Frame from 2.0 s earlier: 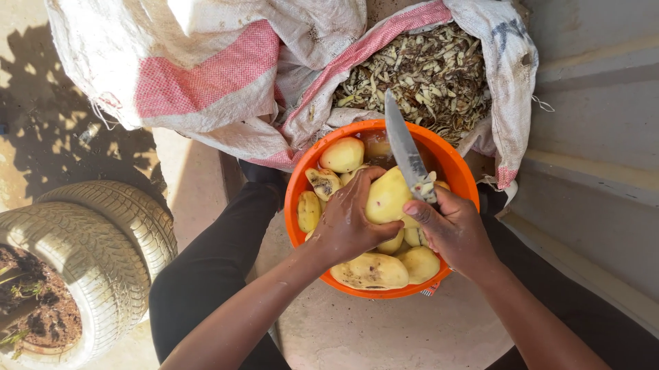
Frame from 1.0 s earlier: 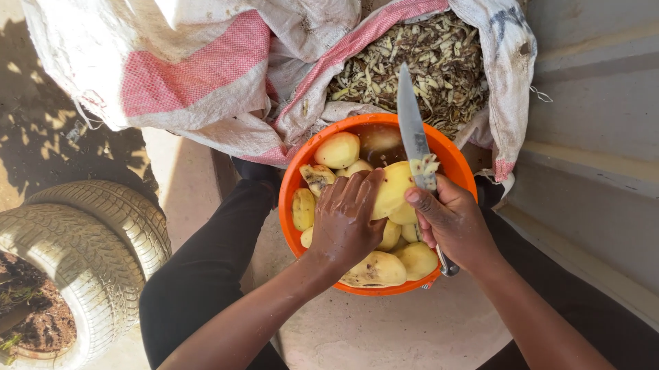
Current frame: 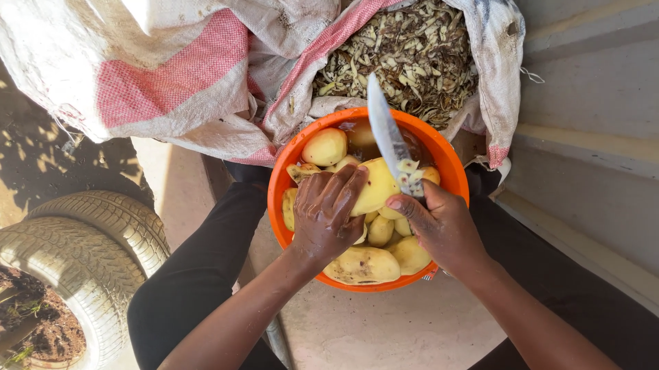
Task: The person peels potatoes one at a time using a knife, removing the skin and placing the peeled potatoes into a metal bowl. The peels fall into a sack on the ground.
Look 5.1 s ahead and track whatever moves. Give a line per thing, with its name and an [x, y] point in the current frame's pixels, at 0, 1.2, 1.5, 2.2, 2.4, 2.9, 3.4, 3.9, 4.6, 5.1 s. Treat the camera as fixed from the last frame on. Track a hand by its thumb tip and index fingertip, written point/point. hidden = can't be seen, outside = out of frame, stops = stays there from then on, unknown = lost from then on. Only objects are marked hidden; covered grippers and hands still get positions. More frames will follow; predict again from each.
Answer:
kitchen knife: [406, 170] [398, 187] [412, 169] [390, 193] [394, 187] [385, 195] [396, 183] [391, 193] [391, 196] [412, 174]
large tapered potato: [372, 187] [368, 216] [365, 208] [369, 218] [372, 213] [373, 204] [364, 200] [368, 213] [367, 209] [375, 207]
left hand: [356, 196]/[366, 172] [375, 198]/[382, 182] [355, 180]/[385, 188] [367, 184]/[390, 203] [369, 176]/[390, 190] [358, 179]/[373, 183] [354, 160]/[379, 172] [357, 171]/[380, 188] [355, 173]/[370, 188] [371, 172]/[384, 178]
right hand: [396, 200]/[411, 222] [398, 213]/[410, 231] [409, 198]/[419, 216] [393, 212]/[411, 227] [400, 204]/[416, 230] [375, 217]/[399, 229] [395, 204]/[401, 232] [383, 212]/[401, 227] [392, 217]/[408, 229] [402, 205]/[414, 219]

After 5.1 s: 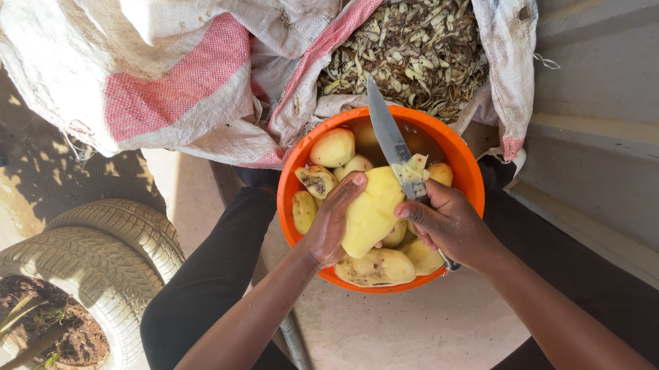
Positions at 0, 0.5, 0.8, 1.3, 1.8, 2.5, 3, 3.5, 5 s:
kitchen knife: [409, 175] [423, 161] [441, 136] [446, 133] [477, 130] [493, 128] [450, 149] [401, 207] [405, 202]
large tapered potato: [372, 211] [368, 183] hidden hidden hidden hidden hidden hidden hidden
long pale potato: hidden hidden hidden hidden hidden hidden [369, 189] [377, 238] [378, 233]
left hand: [366, 176]/[380, 180] [367, 161]/[369, 156] [388, 159]/[386, 128] [384, 175]/[367, 146] [382, 150]/[383, 161] [372, 123]/[361, 126] [386, 165]/[385, 164] [395, 261]/[402, 199] [379, 248]/[391, 199]
right hand: [400, 208]/[413, 221] [422, 177]/[434, 207] [433, 162]/[447, 196] [430, 161]/[438, 196] [454, 152]/[443, 180] [467, 149]/[455, 179] [436, 167]/[434, 194] [401, 238]/[423, 250] [411, 220]/[418, 245]

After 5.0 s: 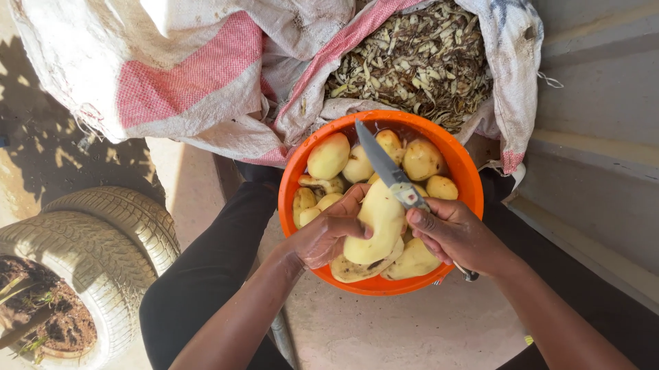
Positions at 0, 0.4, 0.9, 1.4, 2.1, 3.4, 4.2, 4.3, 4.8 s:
kitchen knife: [407, 193] [408, 190] [381, 205] [363, 216] [405, 178] [414, 175] [419, 178] [420, 179] [445, 164]
long pale potato: [377, 222] [380, 229] [365, 199] [360, 187] [373, 174] [389, 196] [392, 195] [392, 196] hidden
left hand: [378, 236]/[393, 189] [405, 246]/[409, 199] [365, 185]/[377, 181] [368, 160]/[378, 167] [359, 162]/[359, 162] [401, 223]/[389, 178] [384, 202]/[397, 188] [388, 202]/[393, 185] [425, 7]/outside
right hand: [411, 212]/[417, 238] [408, 217]/[418, 232] [379, 233]/[388, 247] [367, 229]/[380, 241] [398, 198]/[406, 222] [415, 199]/[422, 217] [417, 198]/[428, 226] [419, 197]/[425, 230] [431, 185]/[429, 209]

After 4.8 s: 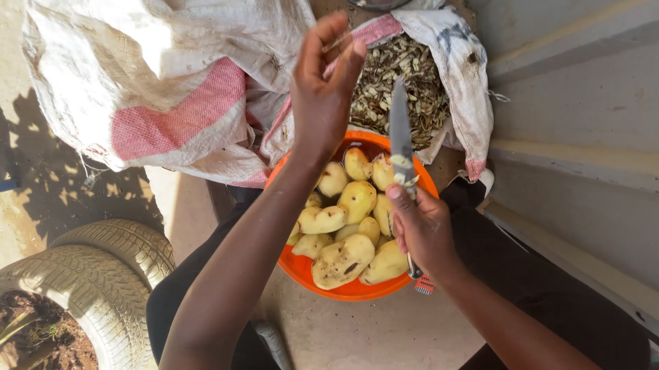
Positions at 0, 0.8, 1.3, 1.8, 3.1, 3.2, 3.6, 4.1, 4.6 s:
kitchen knife: [404, 173] [430, 169] [417, 160] [371, 184] [367, 216] [372, 207] [364, 209] [377, 197] [369, 204]
left hand: [358, 45]/[347, 21] [377, 155]/[354, 153] [362, 158]/[356, 159] [338, 190]/[362, 215] [348, 187]/[361, 197] [342, 183]/[356, 201] [348, 195]/[355, 203] [337, 189]/[352, 203] [346, 199]/[362, 209]
right hand: [392, 192]/[395, 215] [415, 175]/[410, 208] [405, 165]/[403, 196] [370, 202]/[375, 225] [369, 234]/[384, 257] [377, 225]/[385, 254] [361, 226]/[384, 241] [382, 217]/[385, 239] [364, 235]/[375, 243]

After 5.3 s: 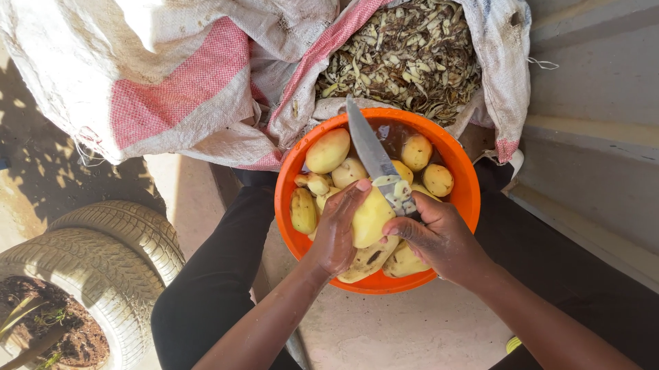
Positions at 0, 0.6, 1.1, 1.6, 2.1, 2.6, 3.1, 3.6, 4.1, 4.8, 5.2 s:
kitchen knife: [393, 191] [386, 205] [397, 198] [398, 192] [398, 198] [408, 175] [449, 145] [493, 139] [464, 135] [393, 184] [392, 200]
oval yellow potato: [372, 216] [372, 215] [371, 215] [375, 226] [376, 225] [356, 196] hidden hidden hidden hidden hidden
small pale potato: hidden hidden hidden hidden hidden hidden hidden hidden hidden [385, 200] [379, 215]
left hand: [359, 181]/[384, 193] [354, 169]/[383, 186] [353, 171]/[376, 181] [378, 182]/[383, 196] [381, 181]/[391, 189] [337, 152]/[378, 173] outside [377, 130]/[369, 135] [370, 157]/[383, 144] [406, 227]/[392, 171] [391, 226]/[389, 174]
right hand: [383, 224]/[404, 237] [383, 219]/[408, 227] [402, 219]/[416, 245] [396, 235]/[411, 241] [392, 226]/[408, 237] [410, 195]/[420, 224] [440, 159]/[438, 192] [482, 146]/[462, 184] [453, 135]/[443, 169] [396, 201]/[412, 213] [395, 219]/[407, 229]

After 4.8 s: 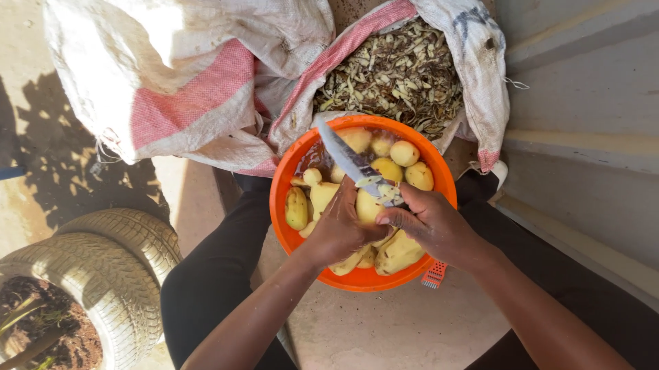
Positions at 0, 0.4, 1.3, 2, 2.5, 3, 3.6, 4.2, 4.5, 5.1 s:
kitchen knife: [380, 190] [379, 206] [387, 188] [369, 208] [385, 190] [380, 197] [387, 190] [372, 210] [384, 200] [389, 207]
small pale potato: [372, 205] [365, 218] [353, 204] [362, 211] [356, 207] [369, 215] [364, 211] [367, 219] [362, 208] [343, 156]
left hand: [390, 230]/[379, 178] [375, 228]/[375, 180] [343, 173]/[361, 183] [352, 180]/[372, 182] [334, 169]/[366, 182] [356, 173]/[377, 190] [355, 174]/[367, 190] [341, 191]/[369, 196] [355, 163]/[376, 172] [324, 126]/[349, 136]
right hand: [382, 206]/[398, 219] [382, 224]/[394, 235] [389, 202]/[395, 232] [364, 223]/[380, 236] [388, 206]/[392, 234] [374, 221]/[387, 232] [375, 211]/[392, 232] [375, 227]/[388, 246] [383, 217]/[392, 229] [389, 222]/[398, 242]

